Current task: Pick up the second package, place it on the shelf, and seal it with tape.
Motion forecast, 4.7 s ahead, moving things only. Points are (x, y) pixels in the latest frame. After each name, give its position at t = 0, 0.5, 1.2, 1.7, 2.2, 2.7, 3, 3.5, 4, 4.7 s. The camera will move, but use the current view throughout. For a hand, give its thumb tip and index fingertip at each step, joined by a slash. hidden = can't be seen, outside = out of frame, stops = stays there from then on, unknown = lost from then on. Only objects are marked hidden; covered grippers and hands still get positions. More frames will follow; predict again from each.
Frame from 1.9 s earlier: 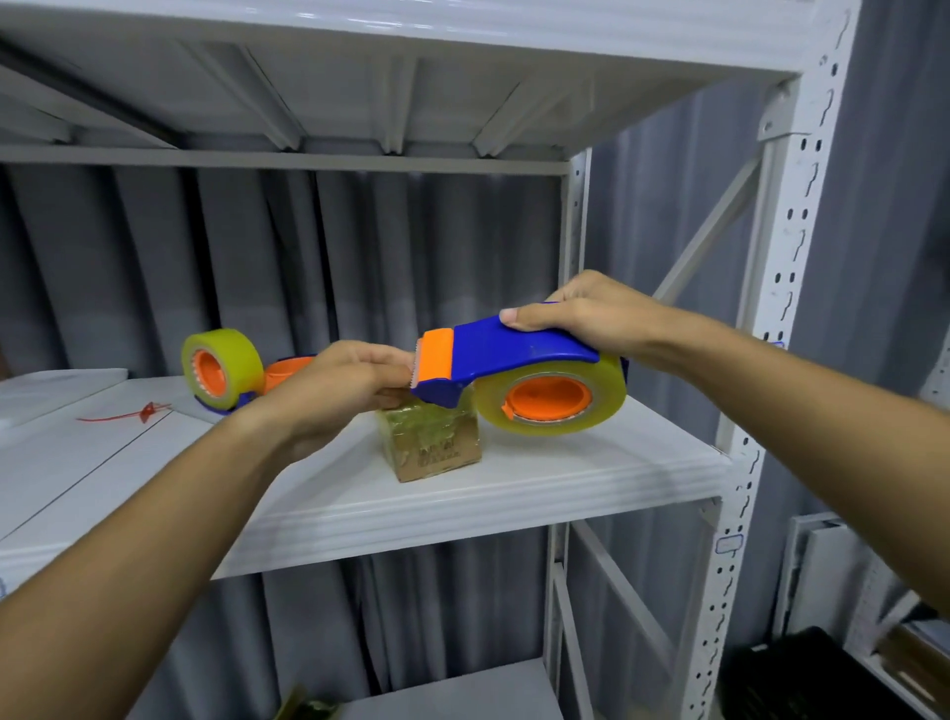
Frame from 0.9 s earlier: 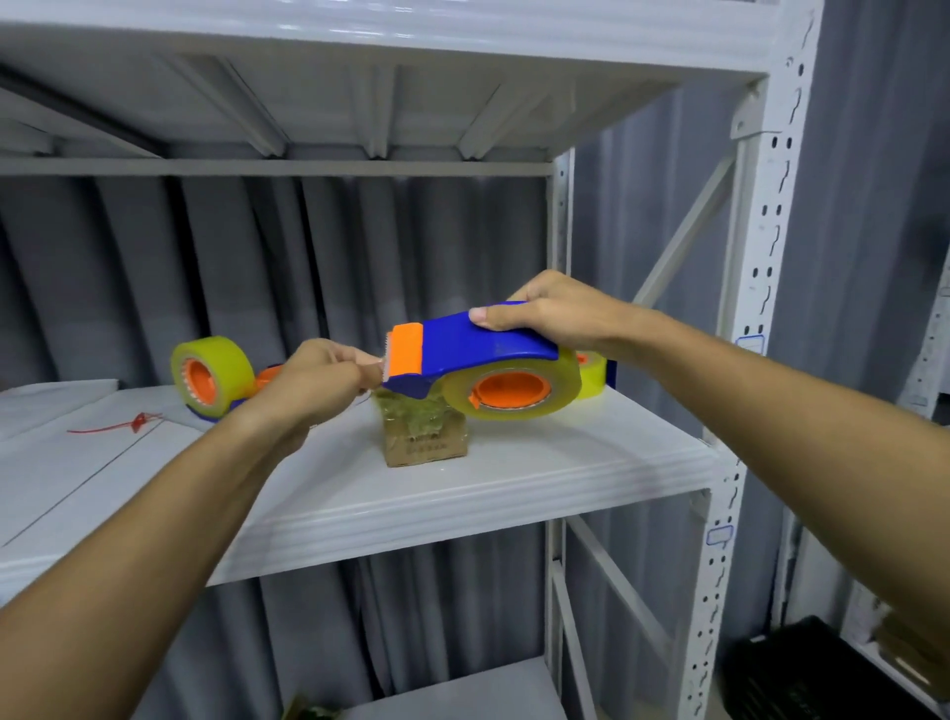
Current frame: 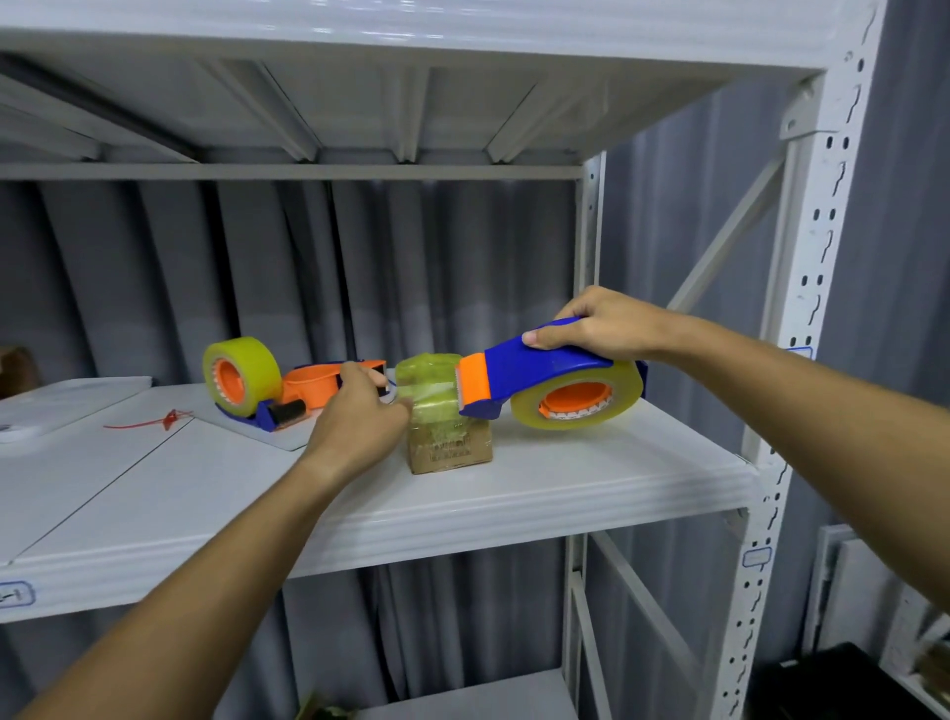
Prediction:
blue and orange tape dispenser with yellow tape: (552, 377) (551, 381) (548, 386) (550, 384) (583, 392) (617, 403) (625, 406) (619, 410) (591, 406) (635, 413)
small cardboard box wrapped in yellow tape: (444, 416) (444, 416) (444, 416) (459, 403) (477, 406) (504, 425) (493, 422) (491, 426) (488, 421) (504, 427)
left hand: (406, 397)/(382, 383) (403, 418)/(439, 388) (424, 404)/(430, 381) (444, 393)/(480, 364) (446, 408)/(454, 394) (501, 416)/(501, 397) (493, 419)/(499, 396) (494, 417)/(496, 406) (489, 419)/(488, 418) (510, 414)/(483, 417)
right hand: (523, 327)/(543, 350) (523, 333)/(543, 356) (526, 335)/(541, 358) (524, 338)/(546, 356) (554, 349)/(599, 375) (589, 353)/(624, 385) (603, 359)/(634, 388) (559, 367)/(609, 381) (564, 382)/(591, 373) (579, 379)/(635, 382)

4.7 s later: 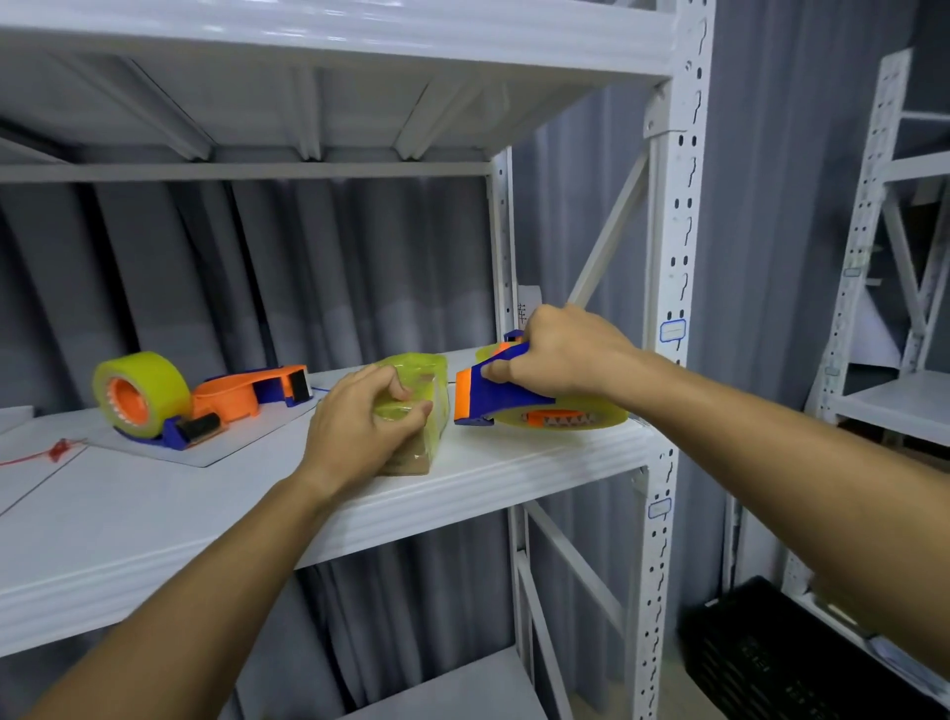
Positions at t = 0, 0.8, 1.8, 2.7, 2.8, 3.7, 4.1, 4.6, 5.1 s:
blue and orange tape dispenser with yellow tape: (537, 390) (581, 381) (521, 364) (523, 369) (531, 372) (554, 373) stops
small cardboard box wrapped in yellow tape: (410, 414) (419, 425) (430, 416) (430, 416) (430, 416) (430, 416) (442, 404) stops
left hand: (425, 404)/(399, 409) (408, 420)/(426, 395) (403, 363)/(431, 364) (405, 391)/(408, 398) (401, 398)/(407, 402) (386, 401)/(386, 415) (440, 400)/(446, 378) (417, 392)/(441, 375) (395, 402)/(434, 383)
right hand: (485, 363)/(535, 362) (533, 332)/(583, 358) (496, 311)/(531, 350) (507, 330)/(535, 357) (516, 331)/(544, 361) (524, 333)/(559, 358) stops

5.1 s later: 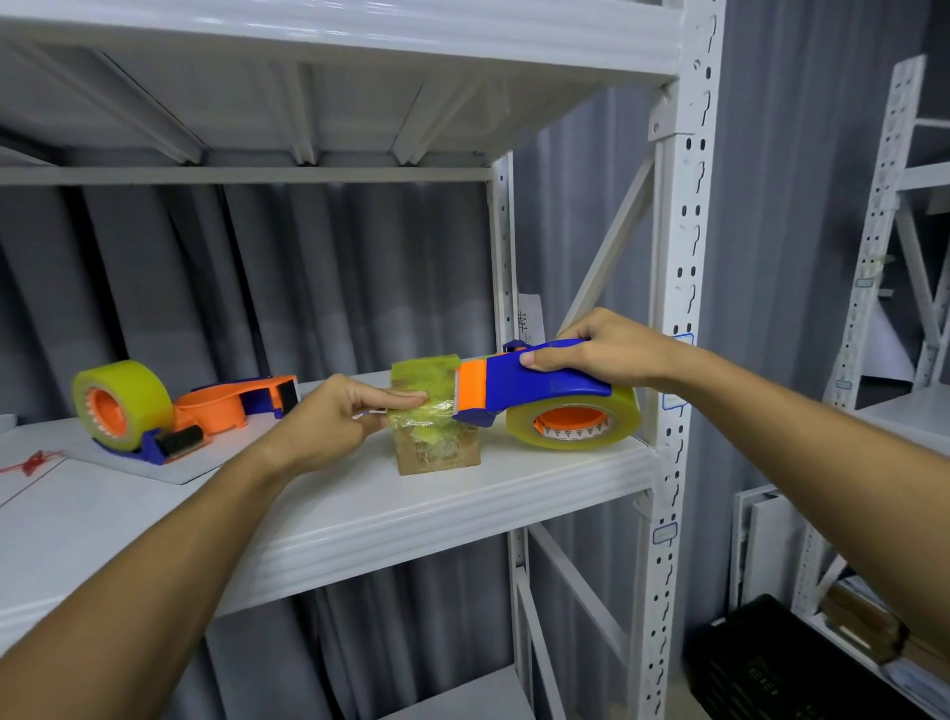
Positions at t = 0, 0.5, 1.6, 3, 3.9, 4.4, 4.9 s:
blue and orange tape dispenser with yellow tape: (549, 395) (555, 394) (568, 395) (549, 390) (475, 425) (466, 436) (507, 493)
small cardboard box wrapped in yellow tape: (435, 416) (438, 415) (428, 422) (387, 422) (384, 417) (358, 421) (288, 461)
left hand: (382, 419)/(424, 398) (447, 406)/(460, 390) (453, 411)/(458, 398) (399, 416)/(407, 411) (415, 406)/(386, 384) (394, 403)/(367, 387) (356, 434)/(300, 438)
right hand: (521, 350)/(549, 375) (522, 350)/(557, 377) (506, 367)/(559, 362) (502, 350)/(558, 369) (452, 415)/(500, 417) (449, 420)/(475, 399) (378, 449)/(387, 396)

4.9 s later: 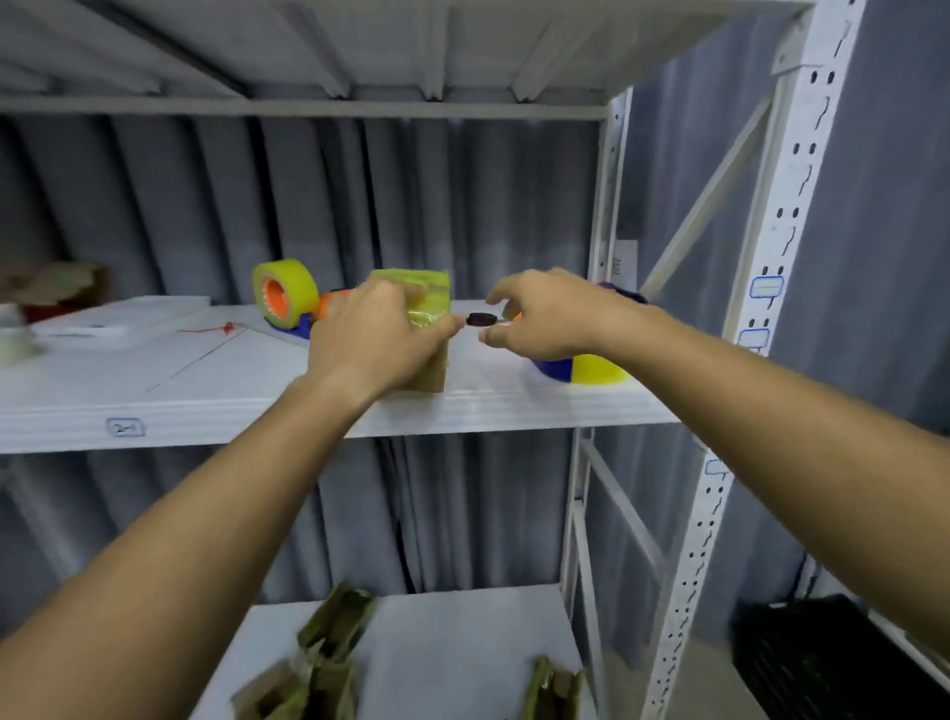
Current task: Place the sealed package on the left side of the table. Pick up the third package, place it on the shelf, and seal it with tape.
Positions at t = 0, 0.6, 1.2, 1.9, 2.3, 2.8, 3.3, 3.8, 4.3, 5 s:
small cardboard box wrapped in yellow tape: (413, 328) outside outside outside outside (102, 648) (141, 621) (141, 625) (134, 634) (134, 634)
left hand: (464, 311)/(421, 314) (39, 549)/outside outside outside outside (99, 656)/(87, 639) (136, 640)/(133, 629) (140, 650)/(134, 634) (166, 667)/(161, 657) outside/(265, 687)
right hand: (477, 329)/(486, 296) (91, 560)/(124, 484) outside outside outside/(34, 692) (105, 672)/(122, 648) (164, 633)/(168, 617) (160, 635)/(168, 619) (178, 664)/(190, 643) (260, 682)/(270, 665)

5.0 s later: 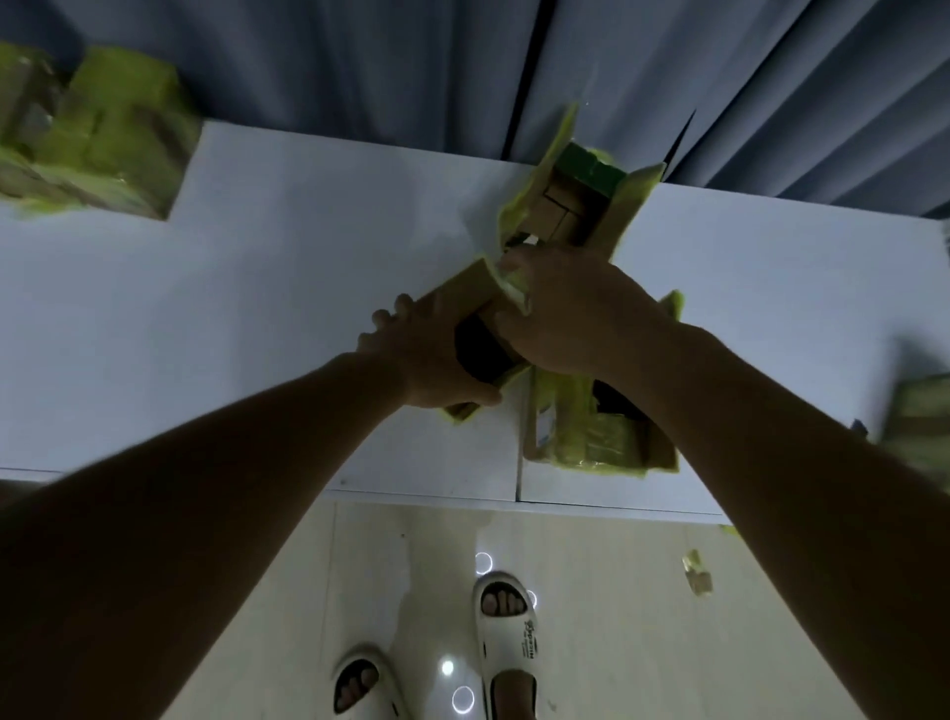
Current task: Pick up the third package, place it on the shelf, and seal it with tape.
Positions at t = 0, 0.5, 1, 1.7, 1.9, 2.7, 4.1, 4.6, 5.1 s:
open-flapped cardboard box with yellow tape: (472, 338) (469, 332) (370, 479) hidden hidden hidden hidden hidden hidden
left hand: (504, 403)/(461, 298) (475, 382)/(478, 352) (367, 545)/(355, 502) unknown
right hand: (503, 308)/(506, 269) (508, 315)/(512, 268) (424, 510)/(434, 438) unknown

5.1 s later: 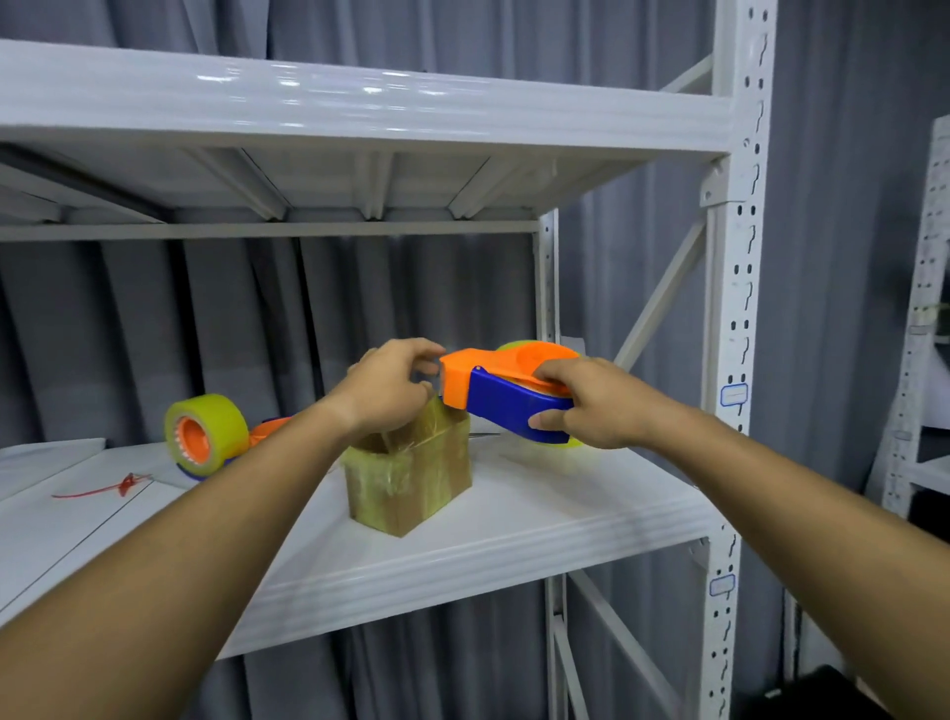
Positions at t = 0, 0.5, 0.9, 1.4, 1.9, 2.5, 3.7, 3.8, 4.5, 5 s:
blue and orange tape dispenser with yellow tape: (512, 389) (515, 363) (486, 345) (474, 337) (473, 337) (490, 320) (505, 346) (506, 351) (491, 364) (487, 366)
open-flapped cardboard box with yellow tape: (408, 468) (408, 468) (408, 468) (408, 468) (408, 468) (408, 468) (428, 481) stops
left hand: (427, 384)/(445, 349) (420, 364)/(439, 317) (435, 334)/(405, 339) (428, 328)/(421, 338) (418, 328)/(400, 335) (431, 326)/(389, 310) (394, 442)/(404, 413) (395, 438)/(389, 393) (372, 343)/(399, 350) (393, 370)/(404, 362)
right hand: (530, 425)/(531, 396) (537, 407)/(523, 361) (497, 393)/(488, 350) (482, 399)/(481, 335) (508, 309)/(492, 364) (515, 280)/(517, 308) (511, 321)/(523, 340) (511, 328)/(523, 351) (497, 348)/(511, 366) (494, 344)/(508, 361)

